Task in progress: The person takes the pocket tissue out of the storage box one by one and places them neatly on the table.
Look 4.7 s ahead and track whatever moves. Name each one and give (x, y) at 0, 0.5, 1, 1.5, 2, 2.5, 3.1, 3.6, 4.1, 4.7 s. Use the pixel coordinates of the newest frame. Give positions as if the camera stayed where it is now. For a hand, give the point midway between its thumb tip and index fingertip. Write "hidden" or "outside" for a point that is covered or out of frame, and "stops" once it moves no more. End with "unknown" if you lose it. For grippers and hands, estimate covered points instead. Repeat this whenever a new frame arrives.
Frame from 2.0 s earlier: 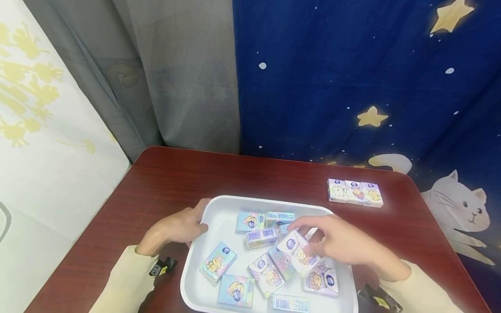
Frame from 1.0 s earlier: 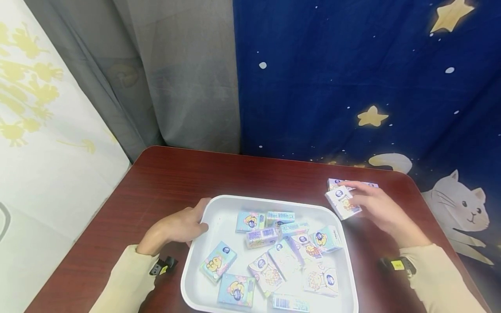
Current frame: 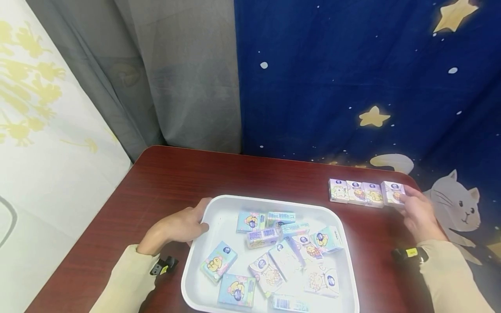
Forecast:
right hand: (400, 191) (402, 195) (401, 196) (401, 194) (380, 186) (337, 195) (298, 243) (295, 248) (293, 251) (298, 244)

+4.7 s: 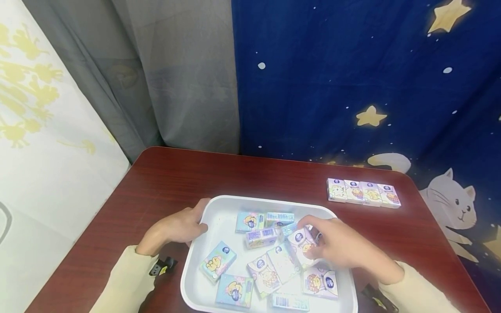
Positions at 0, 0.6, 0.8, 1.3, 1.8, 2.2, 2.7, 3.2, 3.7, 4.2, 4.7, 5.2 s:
purple pocket tissue pack: (304, 247) (324, 223) (331, 212) (349, 204) (345, 213) stops
right hand: (297, 243) (319, 218) (328, 208) (348, 200) (343, 210) (343, 210) (345, 209) (345, 209) (341, 205) (315, 214) (283, 227) (266, 235)

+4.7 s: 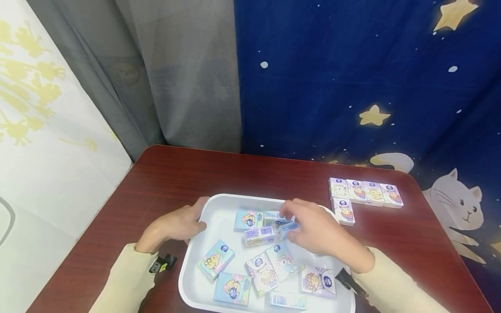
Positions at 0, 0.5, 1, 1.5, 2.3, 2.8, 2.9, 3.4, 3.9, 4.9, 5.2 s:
purple pocket tissue pack: (260, 237) (260, 237) (259, 237) (260, 234) (287, 224) (320, 214) (327, 211) (358, 209) (368, 212) (366, 216) (366, 216)
right hand: (281, 226) (264, 233) (262, 237) (263, 235) (289, 223) (320, 210) (325, 206) (352, 199) (363, 205) (372, 212) (370, 212)

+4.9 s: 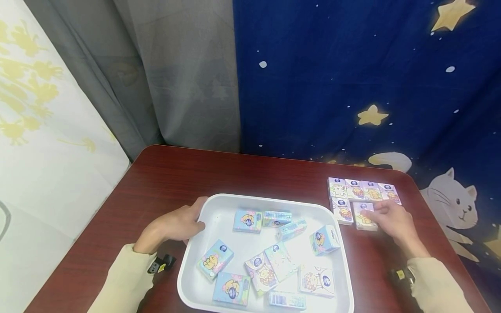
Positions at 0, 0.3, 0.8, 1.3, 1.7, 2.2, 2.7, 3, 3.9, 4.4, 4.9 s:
purple pocket tissue pack: (316, 280) (316, 280) (316, 280) (316, 280) (316, 280) (316, 280) (316, 280) (312, 281) (310, 278) (316, 265) (334, 257)
right hand: (370, 211) (368, 211) (365, 211) (364, 208) (353, 204) (324, 215) (298, 260) (300, 277) (299, 275) (300, 272) (317, 261)

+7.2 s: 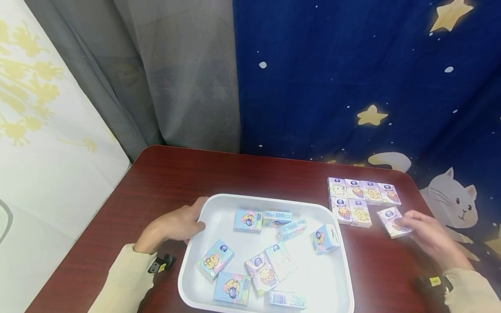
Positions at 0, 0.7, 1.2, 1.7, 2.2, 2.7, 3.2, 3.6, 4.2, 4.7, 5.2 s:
purple pocket tissue pack: (394, 222) (383, 218) (379, 214) stops
purple pocket tissue pack: (261, 273) (261, 273) (261, 273) (261, 273) (261, 273) (261, 273) (261, 273) (261, 273) (260, 274) (259, 273) (260, 262)
right hand: (395, 223) (386, 221) (380, 217) (377, 206) (343, 209) (310, 224) (279, 249) (264, 266) (262, 273) (261, 274) (258, 265)

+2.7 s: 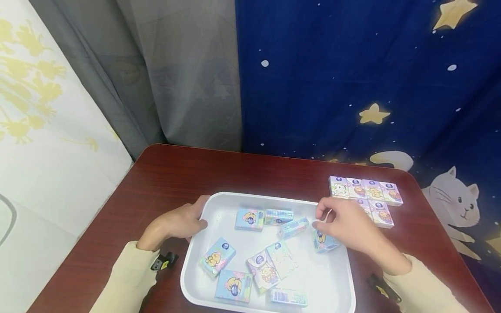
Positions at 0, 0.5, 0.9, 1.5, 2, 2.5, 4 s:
purple pocket tissue pack: (263, 271) (263, 271) (263, 271) (261, 272) (261, 271) (262, 260) (325, 219)
right hand: (312, 223) (280, 248) (265, 264) (264, 271) (263, 271) (260, 263) (320, 211)

